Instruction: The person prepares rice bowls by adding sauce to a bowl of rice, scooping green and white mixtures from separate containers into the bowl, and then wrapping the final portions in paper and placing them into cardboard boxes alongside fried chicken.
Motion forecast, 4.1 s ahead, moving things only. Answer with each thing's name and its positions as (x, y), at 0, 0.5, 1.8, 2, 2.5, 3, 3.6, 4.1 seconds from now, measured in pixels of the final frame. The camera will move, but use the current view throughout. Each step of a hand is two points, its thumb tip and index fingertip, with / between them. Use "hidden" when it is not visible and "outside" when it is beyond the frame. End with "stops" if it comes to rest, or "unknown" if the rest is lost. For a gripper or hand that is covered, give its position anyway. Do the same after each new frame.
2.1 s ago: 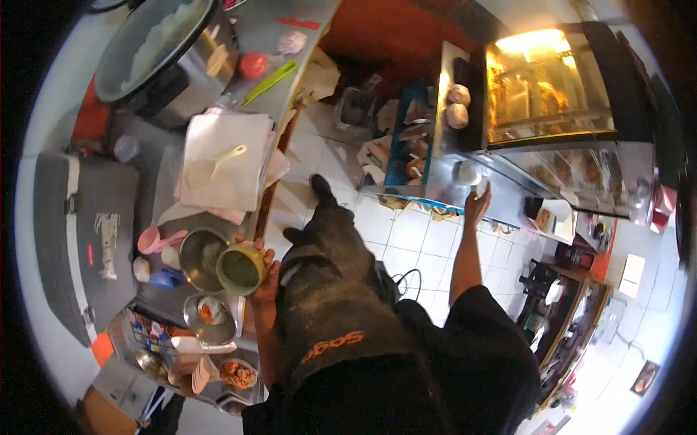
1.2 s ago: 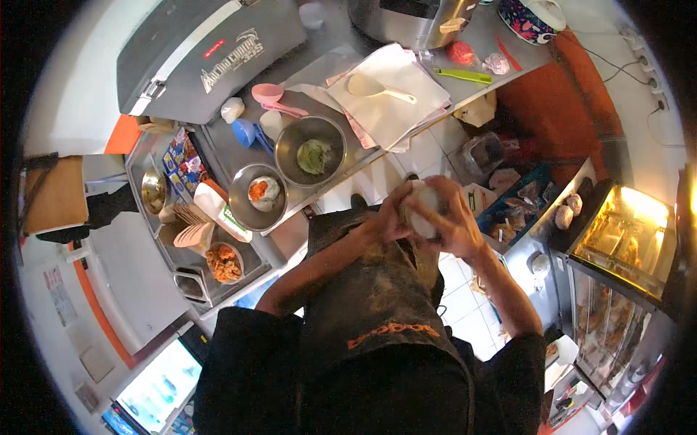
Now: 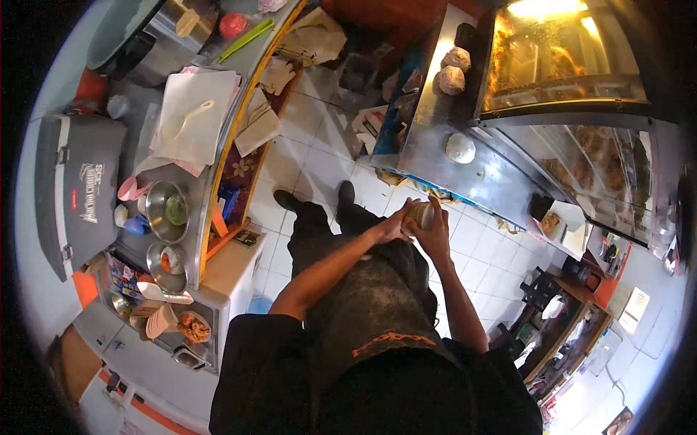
jar of green sauce: (416, 219) (389, 175) hidden hidden hidden hidden hidden hidden
white rice paddle: (143, 204) (143, 204) (143, 204) (143, 204) (123, 206) (161, 201) (177, 200) (173, 182)
left hand: (405, 200)/(419, 202) (255, 241)/(255, 236) (202, 244)/(206, 238) (199, 245)/(208, 239) (196, 227)/(202, 224) (187, 229)/(193, 228) (182, 226)/(185, 226) (179, 220)/(176, 220)
right hand: (405, 223)/(430, 196) (394, 168)/(410, 157) (180, 126)/(177, 115) (153, 186)/(157, 177) (135, 207)/(139, 196) (171, 185)/(164, 185) (185, 189)/(187, 185) (180, 175)/(178, 166)

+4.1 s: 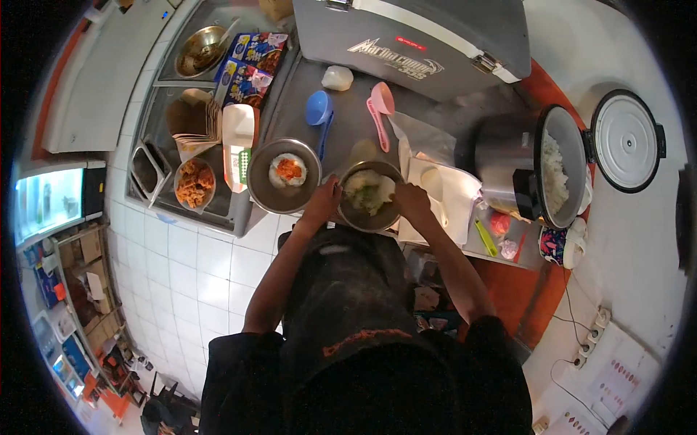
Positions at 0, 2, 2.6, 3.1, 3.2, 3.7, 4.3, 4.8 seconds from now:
white rice paddle: (383, 188) (385, 185) (367, 203) (393, 186) (382, 187) (373, 207) (382, 181) (366, 208)
left hand: (339, 188)/(336, 180) (344, 181)/(350, 161) (355, 167)/(365, 156) (347, 178)/(350, 167) (350, 172)/(355, 160) (352, 162)/(358, 154) (346, 172)/(351, 163) (353, 162)/(361, 155)
right hand: (390, 199)/(397, 191) (392, 197)/(395, 196) (375, 223)/(369, 206) (403, 189)/(410, 196) (390, 188)/(391, 188) (379, 223)/(380, 212) (392, 183)/(394, 184) (373, 227)/(372, 214)

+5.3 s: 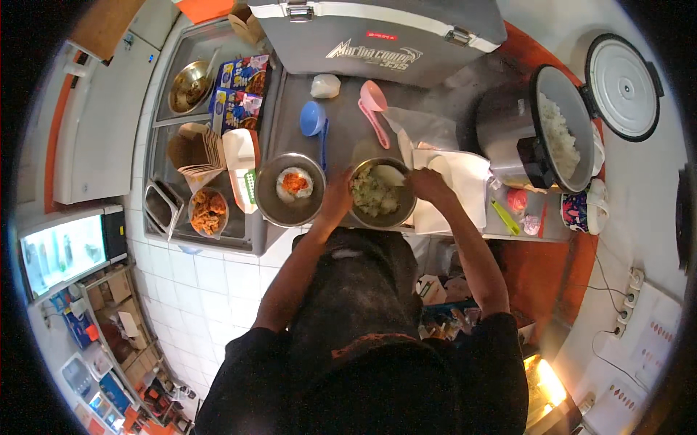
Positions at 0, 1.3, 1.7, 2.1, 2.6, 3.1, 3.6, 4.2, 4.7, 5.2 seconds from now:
white rice paddle: (393, 177) (392, 192) (392, 192) (392, 192) (372, 193) (386, 174) (398, 186) (375, 197) (371, 185) (374, 206)
cream rice paddle: (440, 169) (469, 177) (542, 218) (558, 205) stops
blue plastic scoop: (313, 120) (313, 120) (313, 120) (313, 120) (316, 117) (349, 129) (358, 209) (336, 197) (369, 200) (374, 208)
left hand: (349, 184)/(350, 168) (335, 159)/(336, 148) (298, 173)/(299, 163) (277, 146)/(264, 141) (308, 132)/(297, 121) (328, 138)/(322, 126) (358, 227)/(357, 221) (332, 205)/(330, 200) (360, 216)/(354, 210) (377, 221)/(374, 227)
right hand: (406, 183)/(409, 183) (449, 190)/(455, 176) (508, 239)/(510, 236) (541, 214)/(545, 213) (416, 204)/(412, 196) (397, 190)/(397, 184) (411, 192)/(412, 189) (390, 192)/(392, 191) (391, 191)/(382, 176) (402, 229)/(388, 208)

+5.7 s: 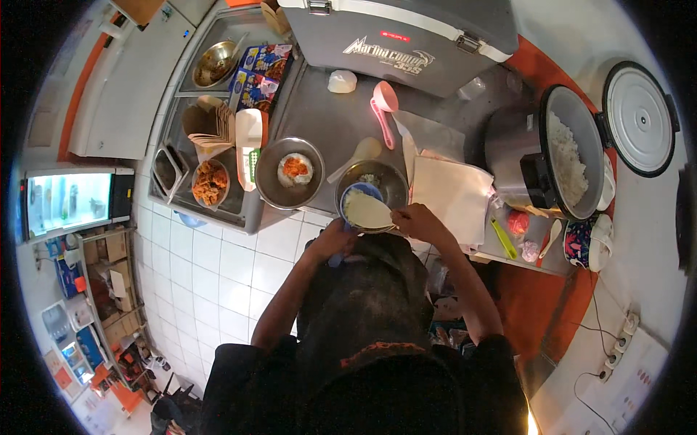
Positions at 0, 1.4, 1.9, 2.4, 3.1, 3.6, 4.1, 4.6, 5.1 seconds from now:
white rice paddle: (372, 213) (369, 189) (371, 187) (371, 160) (366, 177) (355, 180) (371, 175) stops
blue plastic scoop: (359, 206) (347, 173) (327, 172) (359, 172) (372, 185) (356, 185) (365, 177) (369, 179) (353, 183)
left hand: (359, 231)/(357, 233) (353, 195)/(352, 189) (333, 194)/(330, 190) (363, 195)/(357, 196) (370, 204)/(360, 205) (360, 207)/(356, 215) (371, 198)/(368, 204) (378, 201)/(370, 206) (362, 200)/(361, 203)
right hand: (391, 217)/(394, 220) (380, 204)/(380, 201) (398, 187)/(399, 197) (395, 173)/(391, 163) (400, 189)/(393, 173) (390, 198)/(378, 182) (388, 206)/(385, 185) (401, 195)/(398, 198) (399, 190)/(396, 189)

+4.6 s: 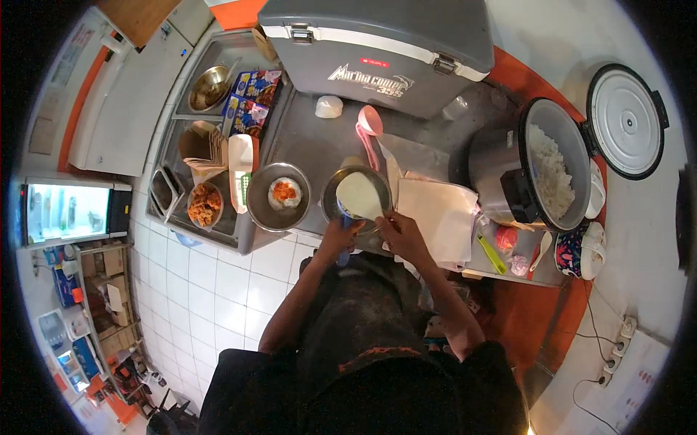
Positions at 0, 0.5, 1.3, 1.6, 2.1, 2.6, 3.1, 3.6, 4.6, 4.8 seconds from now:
white rice paddle: (363, 200) (357, 199) (371, 200) (363, 213) (370, 198) (376, 215) (370, 217) (365, 196) (386, 202) (390, 178)
blue plastic scoop: (353, 202) (339, 206) (331, 200) (330, 203) (330, 199) (326, 200) (329, 208) (309, 198) (368, 200) (356, 200)
left hand: (363, 223)/(356, 228) (348, 222)/(347, 224) (335, 223)/(336, 219) (338, 222)/(340, 218) (341, 216)/(342, 214) (338, 218)/(340, 217) (342, 224)/(342, 224) (323, 216)/(325, 217) (369, 226)/(366, 216) (360, 229)/(356, 226)
right hand: (384, 217)/(382, 219) (381, 212)/(380, 211) (378, 218)/(378, 211) (375, 225)/(379, 219) (387, 208)/(385, 206) (386, 224)/(388, 222) (382, 219)/(387, 229) (388, 200)/(386, 209) (388, 231)/(389, 230) (403, 212)/(399, 210)

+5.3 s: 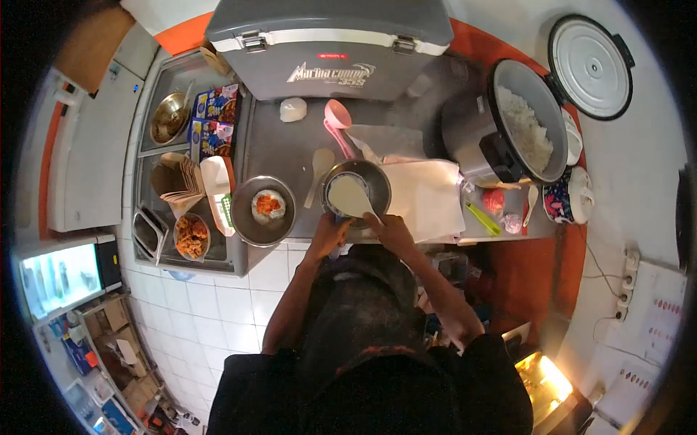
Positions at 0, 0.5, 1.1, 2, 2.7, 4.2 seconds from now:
steel mixing bowl: (358, 191) (358, 191) (358, 191) (269, 146) stops
white rice paddle: (353, 199) (341, 193) (279, 151) stops
blue plastic scoop: (346, 196) (357, 219) (417, 203) (417, 200) (493, 201) (492, 201)
left hand: (352, 220)/(348, 224) (373, 243)/(371, 243) (339, 213)/(344, 213) (288, 161)/(281, 160) (395, 243)/(398, 236) (381, 245)/(383, 231)
right hand: (369, 209)/(374, 218) (389, 208)/(382, 197) (418, 204)/(429, 200) (417, 202)/(431, 202) (486, 208)/(499, 203) (443, 221)/(438, 223)

